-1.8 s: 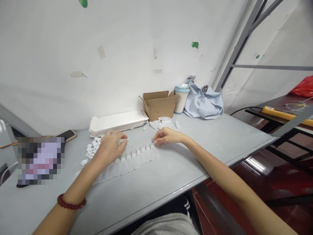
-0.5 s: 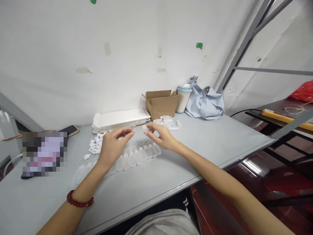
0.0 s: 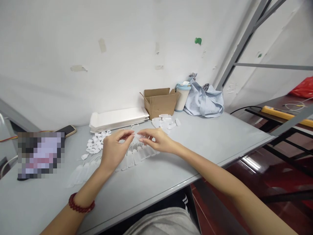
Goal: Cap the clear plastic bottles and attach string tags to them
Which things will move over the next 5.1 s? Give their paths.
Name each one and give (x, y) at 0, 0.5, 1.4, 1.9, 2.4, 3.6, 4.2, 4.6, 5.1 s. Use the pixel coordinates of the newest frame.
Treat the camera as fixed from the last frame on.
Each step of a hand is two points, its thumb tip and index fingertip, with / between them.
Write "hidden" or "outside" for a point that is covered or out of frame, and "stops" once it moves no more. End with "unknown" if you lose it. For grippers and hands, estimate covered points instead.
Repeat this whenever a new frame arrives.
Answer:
clear plastic bottle: (141, 137) (142, 133) (144, 136) (157, 142) (160, 144) (159, 146) (159, 146) (159, 146) hidden
clear plastic bottle: hidden hidden hidden hidden hidden hidden (161, 126) (152, 129) (141, 140)
white bottle cap with string: (135, 134) (139, 131) (141, 129) (154, 135) (156, 138) (156, 141) (156, 141) (156, 141) hidden
white bottle cap with string: hidden hidden hidden hidden hidden hidden (132, 128) (131, 135) (135, 140)
left hand: (134, 135)/(134, 133) (138, 137)/(141, 130) (147, 139)/(143, 128) (159, 148)/(158, 136) (162, 148)/(158, 140) (133, 125)/(135, 123) (131, 125)/(134, 126) (132, 134)/(131, 132) (137, 138)/(133, 137)
right hand: (140, 140)/(136, 136) (142, 135)/(137, 130) (142, 132)/(144, 131) (160, 118)/(159, 123) (157, 132)/(157, 132) (161, 121)/(158, 122) (163, 131)/(162, 127) (151, 132)/(149, 130) (142, 145)/(139, 140)

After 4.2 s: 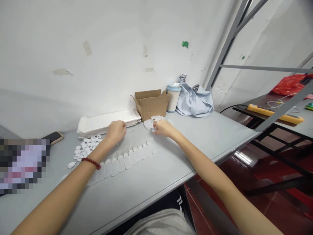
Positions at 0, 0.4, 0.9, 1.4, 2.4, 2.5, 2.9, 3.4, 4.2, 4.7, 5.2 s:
clear plastic bottle: (154, 127) (144, 131) (131, 144) (133, 143) (131, 143) (131, 141) (139, 134) (153, 134) (155, 145) stops
white bottle cap with string: (124, 131) (121, 139) (125, 143) (128, 144) (127, 141) (127, 139) (137, 127) (150, 128) (152, 139) stops
left hand: (123, 128)/(127, 129) (122, 138)/(122, 135) (127, 141)/(124, 141) (129, 144)/(129, 142) (130, 141)/(130, 143) (131, 141)/(131, 142) (141, 139)/(136, 126) (155, 137)/(150, 128) (159, 147)/(152, 141) (158, 149)/(151, 142) (114, 139)/(114, 138)
right hand: (156, 132)/(155, 129) (143, 134)/(141, 132) (133, 148)/(130, 144) (132, 148)/(131, 140) (129, 146)/(128, 141) (129, 146)/(126, 139) (136, 134)/(134, 129) (150, 131)/(150, 130) (163, 124)/(160, 125) (172, 128)/(166, 126) (174, 132)/(167, 131)

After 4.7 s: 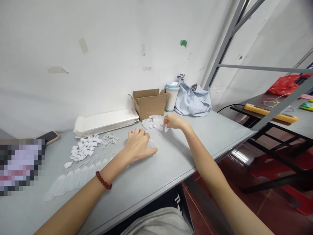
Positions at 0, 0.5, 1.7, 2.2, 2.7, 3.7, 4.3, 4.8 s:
clear plastic bottle: hidden hidden (144, 128) (131, 140) (131, 138) (126, 147) (97, 200) (81, 206)
white bottle cap with string: hidden hidden (118, 136) (127, 138) (130, 134) (129, 139) (98, 185) (85, 191)
left hand: (156, 148)/(148, 142) (111, 139)/(111, 138) (117, 137)/(119, 138) (126, 141)/(128, 140) (129, 143)/(132, 135) (132, 151)/(129, 139) (101, 206)/(101, 186) (85, 216)/(86, 193)
right hand: (169, 127)/(164, 126) (171, 131)/(165, 130) (143, 133)/(142, 130) (132, 145)/(131, 139) (130, 145)/(128, 135) (127, 148)/(129, 143) (123, 160)/(122, 156) (127, 149)/(128, 149)

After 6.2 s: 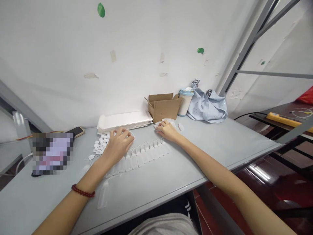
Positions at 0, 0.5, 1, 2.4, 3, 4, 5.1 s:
clear plastic bottle: (158, 129) (152, 133) (145, 139) (145, 143) (144, 142) (147, 148) (113, 193)
white bottle cap with string: (133, 137) (134, 135) (140, 137) (143, 134) (144, 134) (146, 140) (115, 180)
left hand: (131, 137)/(132, 140) (133, 136)/(134, 137) (138, 139)/(140, 138) (148, 148)/(147, 134) (147, 148)/(147, 134) (150, 153)/(148, 139) (116, 202)/(118, 182)
right hand: (157, 132)/(156, 130) (151, 135)/(153, 131) (144, 145)/(144, 136) (145, 142)/(141, 136) (147, 139)/(138, 138) (147, 138)/(142, 142) (145, 144)/(144, 147)

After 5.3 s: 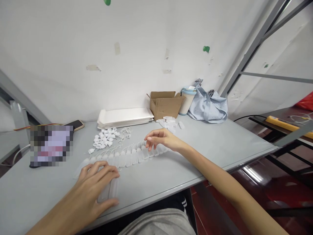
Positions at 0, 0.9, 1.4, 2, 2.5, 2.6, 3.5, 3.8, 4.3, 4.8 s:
clear plastic bottle: hidden hidden (165, 124) (161, 126) (150, 137) (150, 137) (149, 139) (149, 139) (146, 137) (148, 142)
white bottle cap with string: hidden hidden (129, 133) (137, 129) (146, 134) (147, 134) (148, 132) (150, 132) (148, 130) (148, 135)
left hand: (116, 196)/(118, 177) (130, 134)/(127, 135) (129, 132)/(130, 135) (136, 130)/(137, 132) (145, 136)/(147, 136) (145, 136)/(147, 136) (150, 144)/(149, 133) (148, 143)/(150, 133) (149, 143)/(147, 131) (148, 146)/(150, 137)
right hand: (148, 139)/(146, 142) (161, 122)/(160, 125) (167, 128)/(166, 124) (159, 129)/(159, 127) (148, 141)/(148, 135) (148, 142)/(148, 133) (148, 137)/(149, 134) (149, 136)/(149, 133) (145, 141)/(147, 133) (143, 146)/(149, 138)

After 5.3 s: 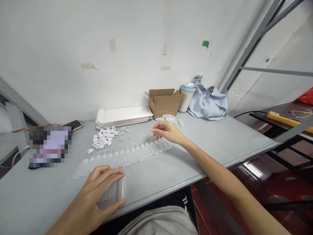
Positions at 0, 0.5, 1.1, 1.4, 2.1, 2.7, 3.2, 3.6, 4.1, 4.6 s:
clear plastic bottle: hidden hidden hidden hidden hidden (161, 123) (160, 120) (151, 131) (144, 136) (145, 135)
white bottle cap with string: hidden hidden hidden hidden hidden (131, 136) (132, 132) (133, 132) (138, 134) (140, 132)
left hand: (123, 195)/(124, 175) (121, 197)/(124, 178) (118, 197)/(123, 179) (120, 193)/(122, 176) (125, 141)/(126, 138) (130, 136)/(132, 140) (131, 133)/(132, 135) (131, 132)/(133, 134) (136, 134)/(138, 135) (140, 134)/(142, 133)
right hand: (150, 130)/(154, 133) (152, 129)/(155, 133) (151, 130)/(154, 133) (151, 131)/(154, 134) (161, 123)/(161, 125) (161, 125)/(159, 124) (162, 125)/(158, 118) (149, 131)/(147, 128) (143, 140)/(143, 134) (143, 139)/(144, 134)

